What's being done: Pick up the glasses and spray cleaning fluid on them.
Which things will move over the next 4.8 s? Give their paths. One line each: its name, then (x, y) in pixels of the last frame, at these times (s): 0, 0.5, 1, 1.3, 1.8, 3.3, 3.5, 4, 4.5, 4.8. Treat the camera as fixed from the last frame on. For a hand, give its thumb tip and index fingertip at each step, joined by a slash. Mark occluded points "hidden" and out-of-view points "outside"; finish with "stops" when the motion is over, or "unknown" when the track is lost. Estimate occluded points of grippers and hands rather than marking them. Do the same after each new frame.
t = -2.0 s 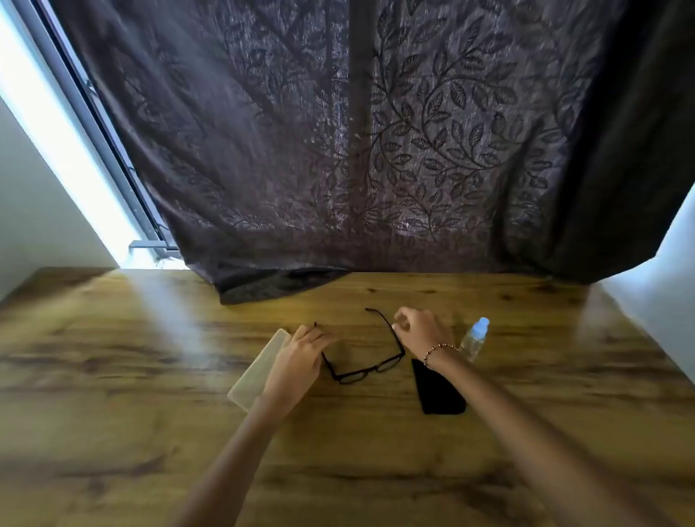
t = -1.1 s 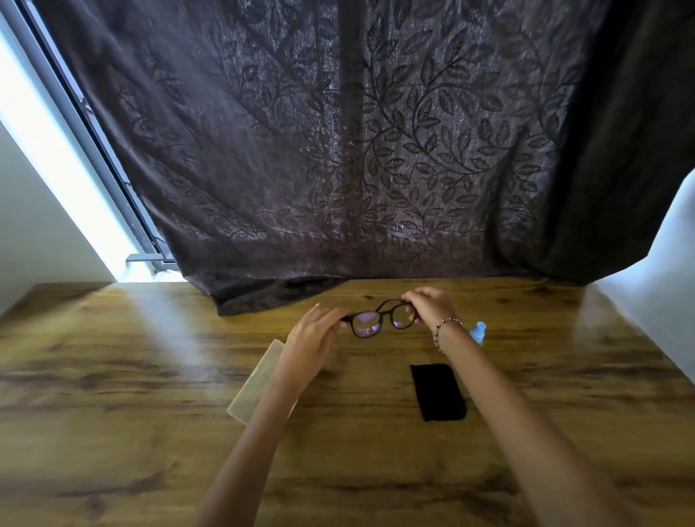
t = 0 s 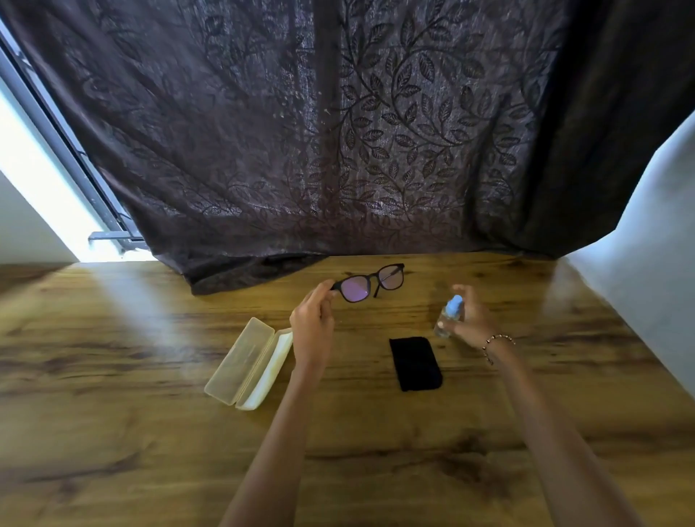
black-framed glasses: (372, 279) (368, 282) (367, 288) stops
small clear spray bottle with blue top: (450, 316) (420, 293) (364, 310) (366, 307) (366, 305) (394, 299) (401, 299) (396, 301) stops
left hand: (321, 297)/(328, 281) (321, 303)/(327, 290) (316, 310)/(329, 294) (318, 308)/(330, 296) (319, 308)/(329, 294) (314, 307)/(321, 292) (314, 308)/(321, 290) (312, 310)/(320, 291) (315, 307)/(322, 293) (317, 307)/(324, 293)
right hand: (438, 325)/(450, 291) (413, 298)/(417, 266) (358, 319)/(351, 283) (360, 317)/(354, 282) (364, 313)/(356, 279) (387, 302)/(388, 269) (394, 305)/(393, 271) (390, 308)/(387, 272) stops

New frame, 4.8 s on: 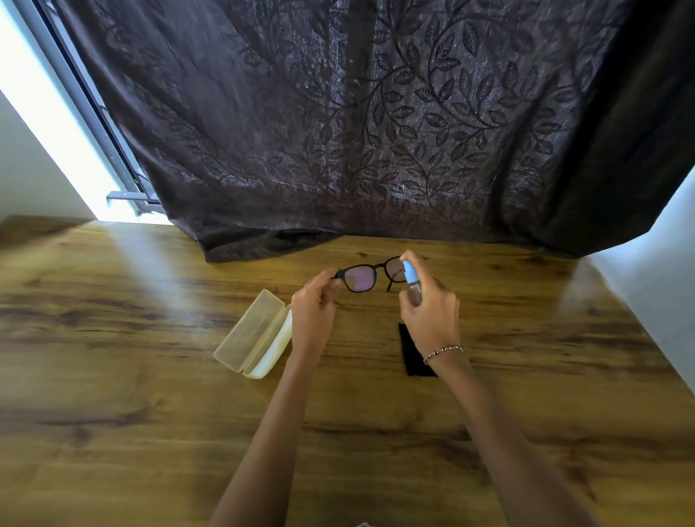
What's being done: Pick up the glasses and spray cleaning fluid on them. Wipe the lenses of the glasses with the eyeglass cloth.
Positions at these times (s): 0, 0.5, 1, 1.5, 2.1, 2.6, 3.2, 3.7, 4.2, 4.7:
black-framed glasses: (379, 269) (378, 270) (379, 270) (379, 271) (375, 271) (384, 269) (383, 267) (375, 257) (378, 255) (370, 246)
small clear spray bottle with blue top: (413, 281) (415, 282) (461, 289) (473, 308) stops
black eyeglass cloth: (414, 354) (414, 354) (414, 354) (414, 354) (410, 342) (397, 295) (379, 276) (366, 276) (374, 260) (363, 269)
left hand: (330, 284)/(338, 271) (331, 283)/(339, 269) (332, 282)/(340, 269) (331, 284)/(338, 271) (327, 283)/(333, 278) (338, 283)/(342, 280) (343, 282)/(346, 279) (345, 273)/(348, 283) (342, 269)/(350, 281) (335, 262)/(345, 267)
right hand: (408, 290)/(405, 254) (407, 287)/(407, 255) (448, 291)/(480, 260) (454, 312)/(478, 293) (409, 332)/(406, 334) (402, 273)/(401, 268) (378, 292)/(377, 268) (373, 308)/(366, 280) (380, 297)/(371, 261) (368, 303)/(356, 273)

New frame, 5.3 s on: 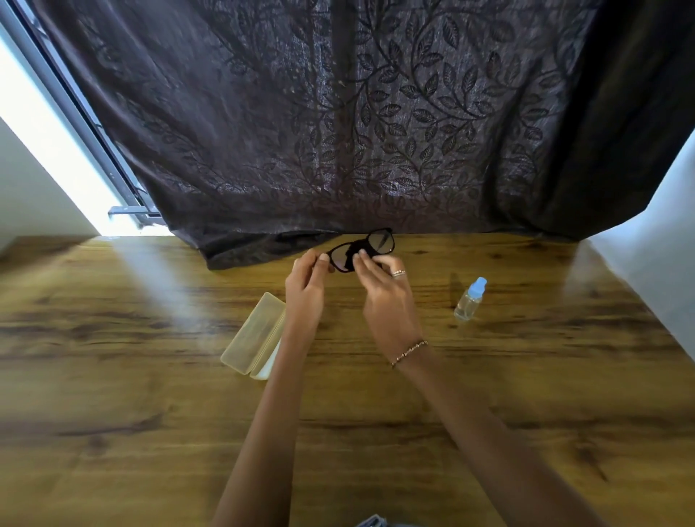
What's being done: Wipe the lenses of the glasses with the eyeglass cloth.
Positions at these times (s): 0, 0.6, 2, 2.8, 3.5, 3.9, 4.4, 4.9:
black-framed glasses: (363, 243) (354, 236) (368, 261) (353, 262) (356, 258) (353, 258) (346, 253) (339, 244)
black eyeglass cloth: (359, 253) (352, 252) (402, 277) (406, 268) (378, 253) (375, 251) (372, 256) (362, 242)
left hand: (327, 256)/(337, 265) (318, 254)/(329, 261) (325, 265)/(335, 268) (348, 254)/(357, 260) (344, 248)/(358, 257) (352, 245)/(353, 249) (345, 250)/(349, 252) (334, 237)/(340, 241)
right hand: (376, 289)/(359, 257) (368, 292)/(352, 256) (409, 257)/(406, 256) (397, 260)/(397, 247) (385, 276)/(377, 245) (382, 273)/(375, 245) (383, 284)/(372, 251) (371, 271)/(358, 235)

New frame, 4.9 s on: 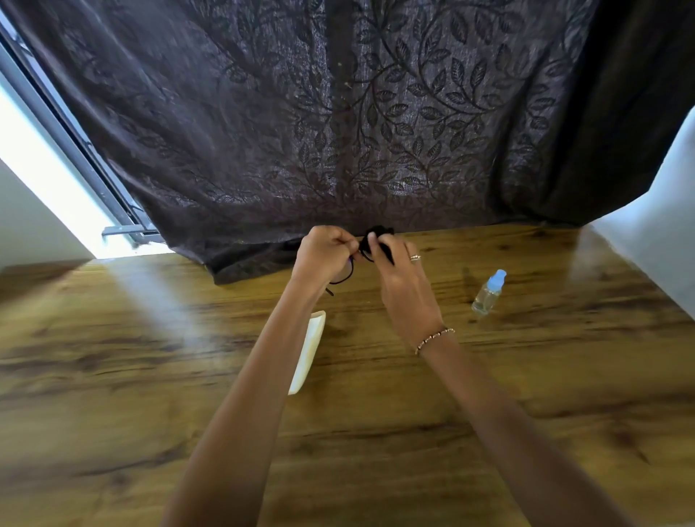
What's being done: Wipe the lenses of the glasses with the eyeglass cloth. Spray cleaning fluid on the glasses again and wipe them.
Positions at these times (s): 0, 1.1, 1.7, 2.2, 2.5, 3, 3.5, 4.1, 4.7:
black-framed glasses: (357, 248) (351, 246) (353, 246) (347, 257) (341, 258) (358, 267) (349, 280) (356, 277) (362, 270)
black eyeglass cloth: (380, 243) (367, 248) (386, 231) (392, 265) (387, 252) (363, 235) (387, 313) (402, 318) (397, 313)
left hand: (352, 241)/(358, 244) (345, 237)/(353, 242) (349, 238)/(357, 242) (342, 251)/(350, 252) (338, 238)/(345, 233) (346, 240)/(346, 232) (320, 260)/(319, 256) (328, 270)/(324, 269) (333, 266)/(325, 270)
right hand: (392, 272)/(377, 237) (394, 280)/(378, 244) (410, 257)/(396, 224) (399, 253)/(398, 245) (396, 240)/(396, 236) (379, 234)/(377, 210) (399, 305)/(398, 298) (419, 313)/(417, 299) (482, 291)/(507, 263)

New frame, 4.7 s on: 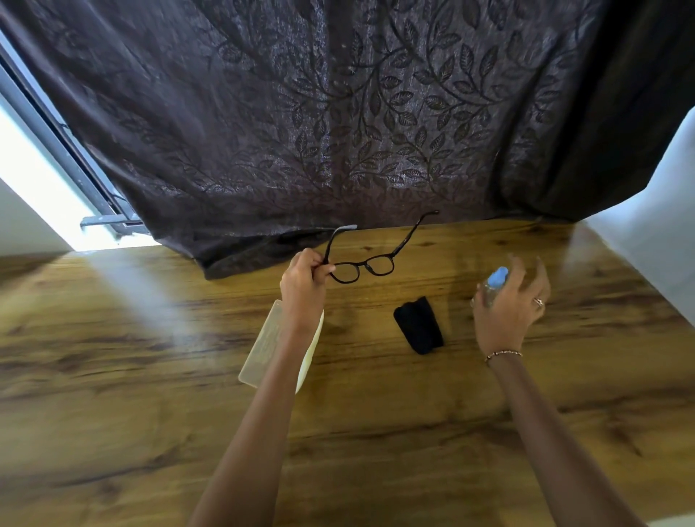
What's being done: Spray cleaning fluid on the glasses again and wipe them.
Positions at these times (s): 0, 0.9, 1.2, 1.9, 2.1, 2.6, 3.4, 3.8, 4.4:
black-framed glasses: (363, 266) (372, 271) stops
small clear spray bottle with blue top: (493, 286) (394, 305) (371, 294) (371, 288) (370, 289) (371, 291) (393, 284) (417, 280) (408, 284)
left hand: (332, 262)/(324, 266) (340, 277)/(334, 280) (337, 282)/(335, 282) (337, 280)/(336, 278) (337, 279)/(336, 276) stops
right hand: (483, 288)/(510, 260) (375, 310)/(388, 277) (361, 304)/(358, 267) (364, 299)/(362, 258) (360, 301)/(362, 256) (369, 299)/(359, 257) (381, 290)/(386, 255) (410, 290)/(408, 254) (399, 294)/(397, 257)

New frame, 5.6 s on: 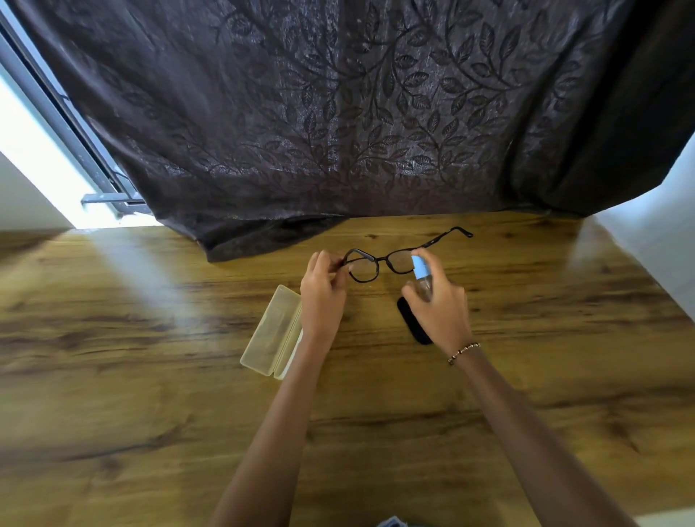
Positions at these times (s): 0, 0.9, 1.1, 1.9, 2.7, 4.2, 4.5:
black-framed glasses: (382, 261) (381, 264) (385, 265) (397, 262) (398, 260) (389, 259) (390, 261)
small clear spray bottle with blue top: (422, 277) (483, 279) stops
black eyeglass cloth: (413, 322) (413, 322) (420, 316) (388, 266) (380, 262) (415, 273) (418, 277)
right hand: (411, 284)/(413, 253) (474, 281)/(509, 268) (422, 305)/(433, 302) (378, 298)/(380, 271) (377, 286)/(371, 265) (407, 279)/(406, 261) (411, 284)/(411, 265)

